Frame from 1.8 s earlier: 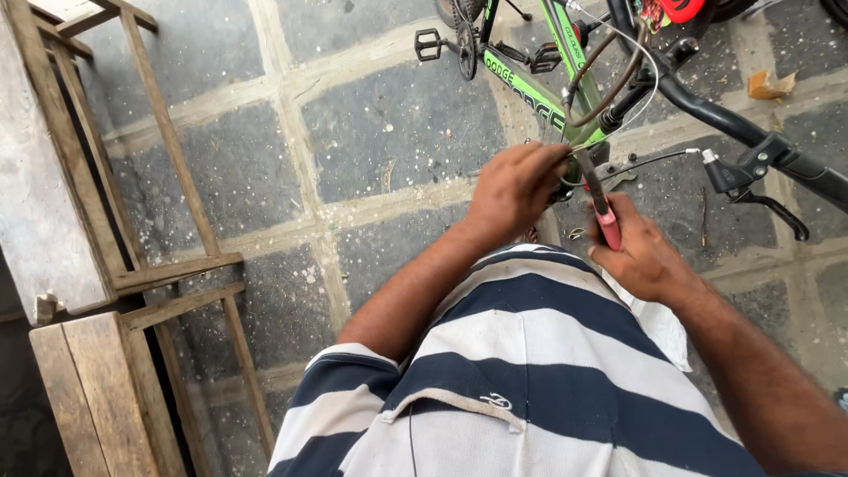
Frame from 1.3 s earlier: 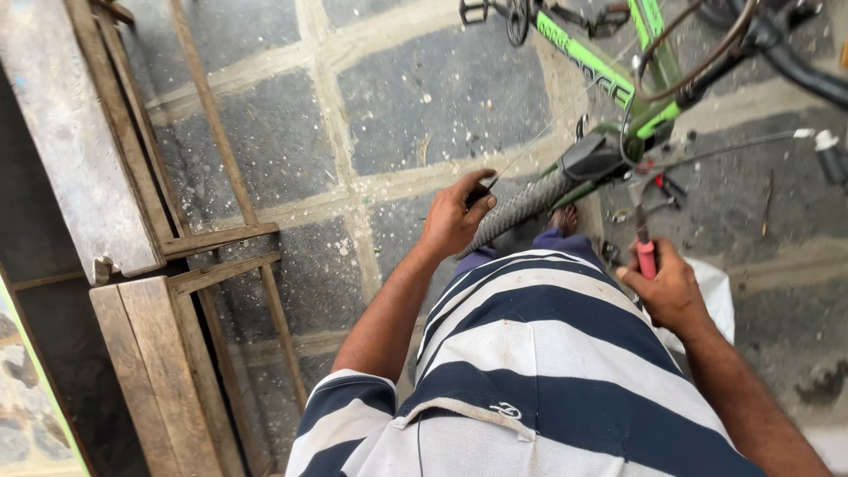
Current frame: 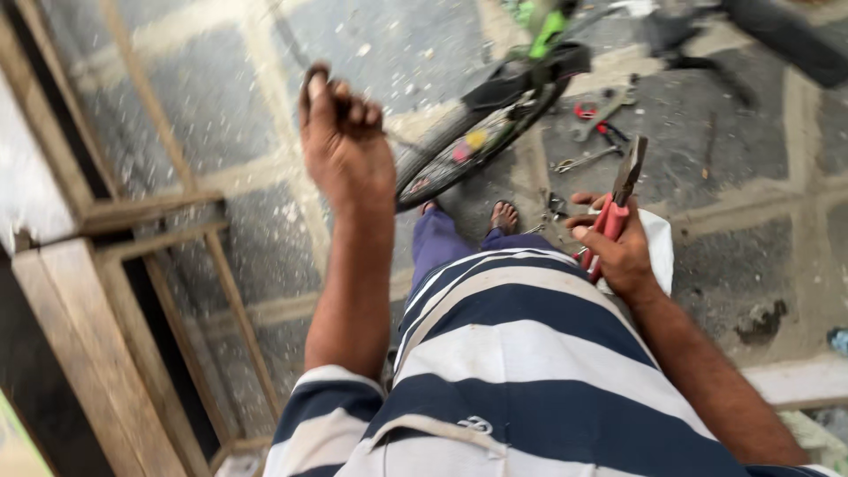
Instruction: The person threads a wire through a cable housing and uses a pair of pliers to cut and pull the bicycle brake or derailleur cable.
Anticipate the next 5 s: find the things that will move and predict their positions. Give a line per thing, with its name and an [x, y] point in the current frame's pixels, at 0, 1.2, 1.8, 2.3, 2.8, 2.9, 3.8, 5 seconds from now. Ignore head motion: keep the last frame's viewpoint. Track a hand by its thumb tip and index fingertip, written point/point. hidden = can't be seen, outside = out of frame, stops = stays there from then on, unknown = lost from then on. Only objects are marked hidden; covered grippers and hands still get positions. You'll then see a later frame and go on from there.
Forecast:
red-handled pliers: [617, 205] [678, 180] [667, 177] [666, 177] [662, 177] [660, 177] [737, 206] [761, 299]
black cable housing: [391, 136] [560, 115] [549, 101] [506, 119] [495, 109] [492, 109] [434, 197] [565, 187]
thin steel brake wire: hidden hidden outside outside outside outside [342, 47] [492, 68]
left hand: [310, 91]/[320, 71] [578, 210]/[598, 179] [581, 206]/[592, 195] [583, 212]/[590, 200] [585, 217]/[586, 201] [585, 217]/[585, 201] [565, 203]/[565, 187] [646, 268]/[659, 248]
right hand: [581, 229]/[593, 199] [624, 234]/[626, 188] [617, 233]/[617, 189] [618, 233]/[620, 187] [615, 231]/[615, 188] [614, 232]/[612, 190] [673, 237]/[682, 215] [711, 291]/[727, 297]

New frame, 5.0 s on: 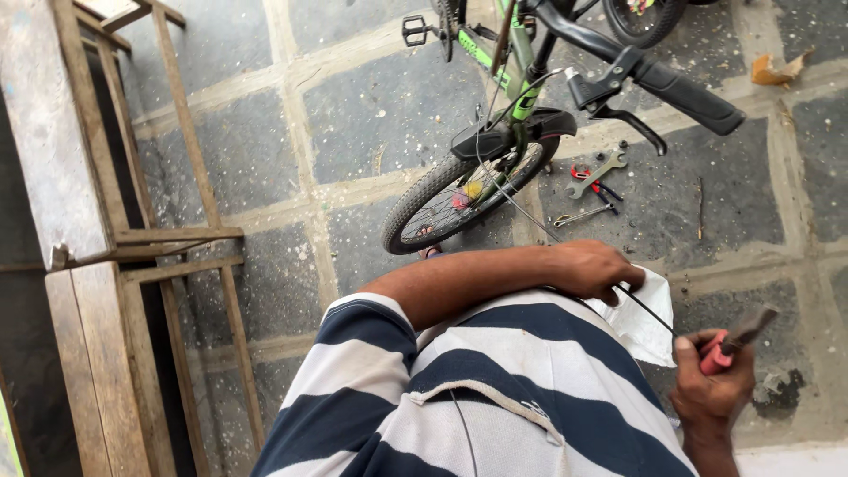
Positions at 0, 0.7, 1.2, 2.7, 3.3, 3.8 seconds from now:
red-handled pliers: [729, 347] [753, 388] hidden [737, 391] [616, 316] [627, 279]
black cable housing: [546, 232] [546, 245] [614, 263] [543, 255] [550, 257] [496, 242]
thin steel brake wire: [482, 126] [506, 104] [521, 119] [479, 127] [477, 107] [455, 109]
left hand: [619, 311]/[631, 293] [618, 329]/[614, 326] [668, 340]/[658, 331] [596, 311]/[592, 307] [493, 167]/[466, 151] [464, 154]/[475, 144]
right hand: [682, 338]/[698, 344] [675, 363]/[679, 369] [680, 388]/[682, 392] [689, 380]/[727, 365] [598, 332]/[612, 326] [602, 291]/[617, 285]

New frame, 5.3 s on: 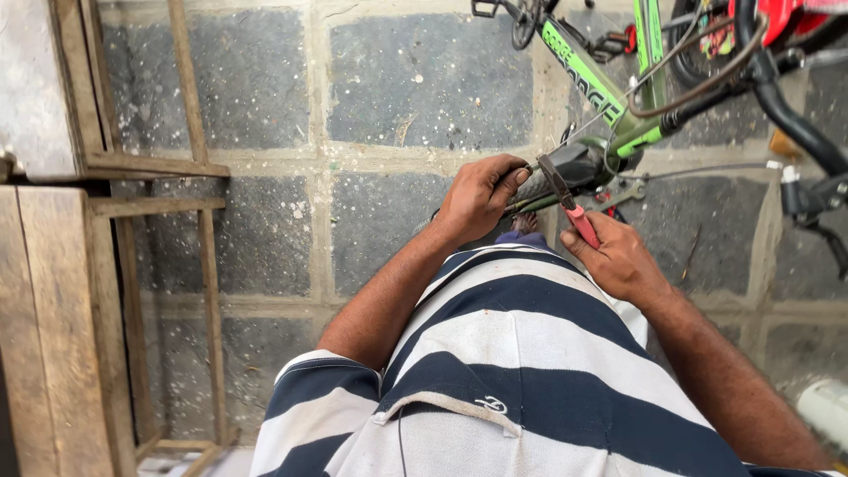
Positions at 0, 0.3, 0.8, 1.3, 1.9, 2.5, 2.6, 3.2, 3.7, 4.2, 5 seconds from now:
red-handled pliers: [570, 205] [574, 194] [576, 189] [577, 192] [585, 198] [592, 186] [591, 186] [595, 188] [594, 185] [601, 181] [600, 176]
black cable housing: [437, 212] [438, 201] [447, 181] [455, 172] [464, 172] [457, 200] [458, 203] [556, 150] [559, 137] hidden hidden
thin steel brake wire: [590, 123] [617, 100] [615, 100] [622, 109] [634, 109] [639, 99] [639, 98] [646, 93] [644, 89] [649, 89] [656, 79]
left hand: [525, 173]/[526, 168] [530, 161]/[526, 157] [536, 153]/[532, 149] [544, 151]/[539, 146] [549, 151]/[550, 136] [554, 154]/[552, 141] [553, 154]/[551, 145] [557, 155]/[559, 151] [559, 147]/[559, 140] [572, 136]/[573, 128] [566, 129]/[573, 127]
right hand: [564, 235]/[574, 232] [564, 240]/[569, 202] [584, 238]/[576, 209] [580, 243]/[578, 213] [582, 246]/[582, 212] [578, 234]/[580, 194] [577, 233]/[581, 195] [577, 229]/[580, 195] [593, 239]/[590, 209] [599, 233]/[601, 194] [592, 225]/[591, 196]

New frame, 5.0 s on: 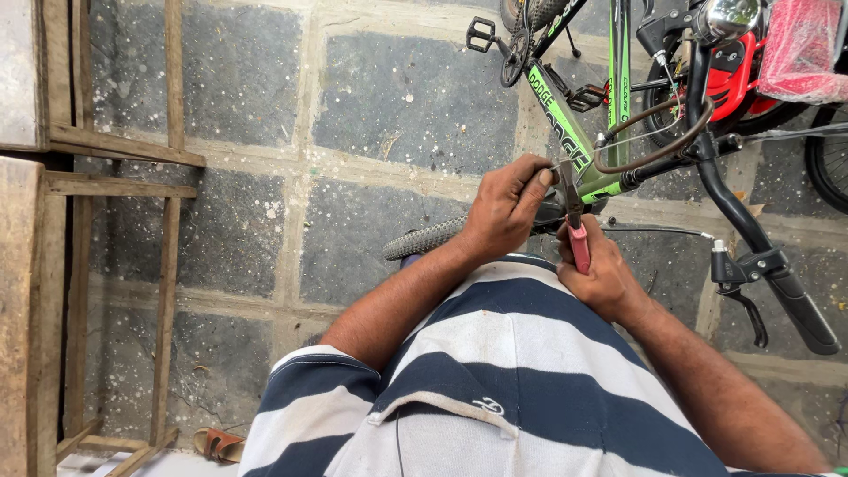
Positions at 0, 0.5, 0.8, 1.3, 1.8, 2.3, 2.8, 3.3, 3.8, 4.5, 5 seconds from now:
red-handled pliers: [574, 220] [580, 216] [583, 204] [522, 193] [586, 280] [598, 286] [624, 293] [579, 294] [521, 290] stops
black cable housing: hidden hidden [501, 230] [512, 217] [522, 206] [548, 235] [516, 229] [638, 311] [584, 206] [565, 202] [561, 201]
thin steel brake wire: [629, 139] [630, 138] [631, 140] [577, 86] [535, 43] [561, 57] [544, 61] hidden hidden hidden hidden
left hand: [548, 172]/[554, 171] [559, 164]/[560, 157] [553, 151]/[558, 148] [541, 86]/[546, 94] [480, 75]/[490, 81] [559, 296]/[584, 269] [539, 274]/[534, 268] [565, 195]/[570, 195] [614, 295]/[627, 290] [606, 288]/[613, 284] [607, 286]/[614, 281]
right hand: [562, 264]/[564, 237] [577, 262]/[582, 223] [573, 260]/[580, 206] [500, 224]/[514, 183] [552, 285]/[568, 275] [577, 303]/[611, 292] [605, 313]/[643, 298] [580, 305]/[609, 295] [537, 298]/[544, 298] [541, 293]/[540, 297] [538, 293]/[537, 293]

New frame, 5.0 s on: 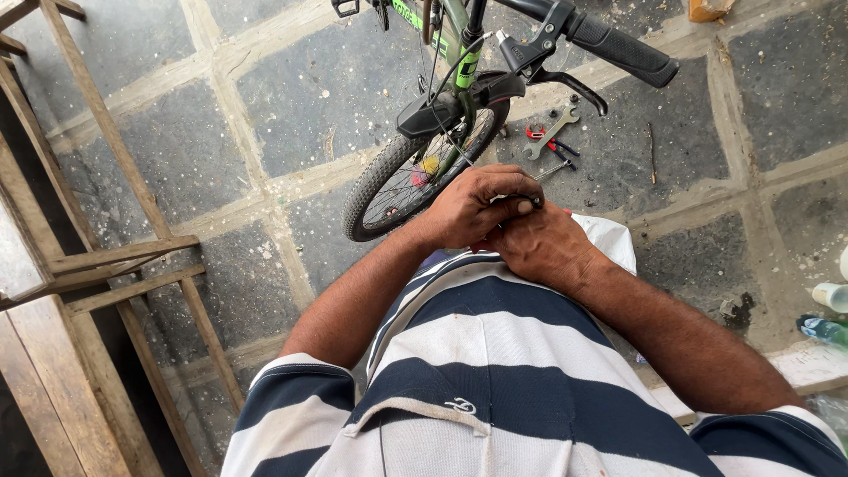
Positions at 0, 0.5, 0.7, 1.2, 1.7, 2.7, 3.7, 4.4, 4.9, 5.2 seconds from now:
red-handled pliers: [480, 245] [535, 217] [623, 214] [651, 262] [669, 299] hidden [479, 195] [524, 205] [564, 183] [565, 177]
black cable housing: [458, 146] [451, 184] [461, 207] [547, 212] [585, 234] [405, 113] [426, 133] [466, 174] [487, 171] [472, 174]
black cable housing: hidden hidden hidden hidden hidden hidden [447, 131] [447, 142] [481, 150] [481, 155]
thin steel brake wire: hidden [428, 80] [439, 68] [468, 68] [441, 37] [391, 45] hidden hidden hidden hidden
left hand: [531, 207]/[539, 197] [416, 137]/[423, 127] [412, 139]/[412, 133] [468, 101]/[490, 97] [441, 71]/[448, 67] [394, 77]/[407, 68] [401, 82]/[412, 74] [408, 59]/[418, 69] [425, 48]/[421, 60] [421, 49]/[418, 66]
right hand: [491, 240]/[498, 239] [548, 227]/[547, 204] [604, 253]/[622, 223] [593, 226]/[615, 204] [653, 319]/[685, 303] [719, 445]/[756, 446] [466, 231]/[470, 203] [516, 232]/[508, 218] [542, 211]/[541, 192] [550, 212]/[546, 190]

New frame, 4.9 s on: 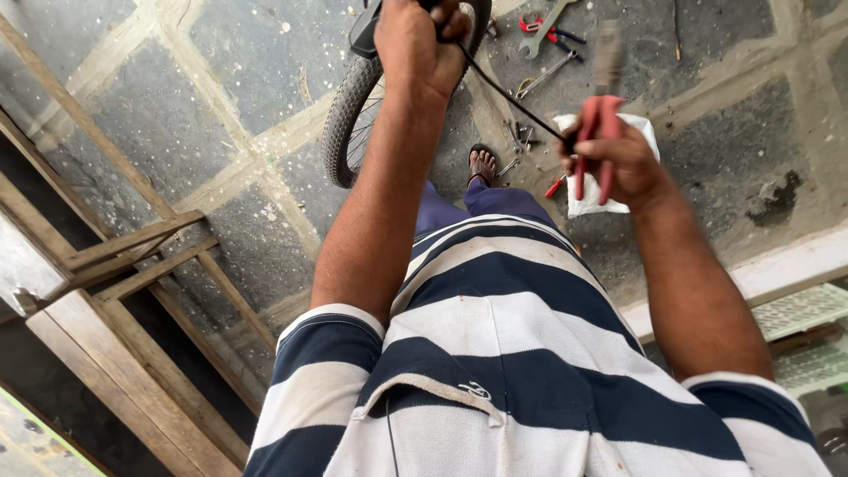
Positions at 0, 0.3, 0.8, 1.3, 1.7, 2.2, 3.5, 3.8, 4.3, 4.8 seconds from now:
red-handled pliers: [603, 113] [603, 106] [575, 157] [604, 169] [613, 184] [618, 182] [620, 188] [605, 194] [635, 163] outside
black cable housing: [510, 113] [493, 118] [499, 118] [506, 118] [505, 141] [509, 139] outside outside outside hidden
black cable housing: [501, 90] [503, 96] [485, 115] [506, 124] [512, 127] [515, 130] [495, 148] [550, 177] [454, 161] [466, 88]
right hand: [579, 150]/[575, 128] [588, 150]/[581, 125] [579, 190]/[559, 182] [601, 209]/[587, 200] [602, 221]/[605, 199] [608, 217]/[610, 198] [610, 216]/[600, 207] [591, 227]/[590, 213] [613, 193]/[617, 169] outside

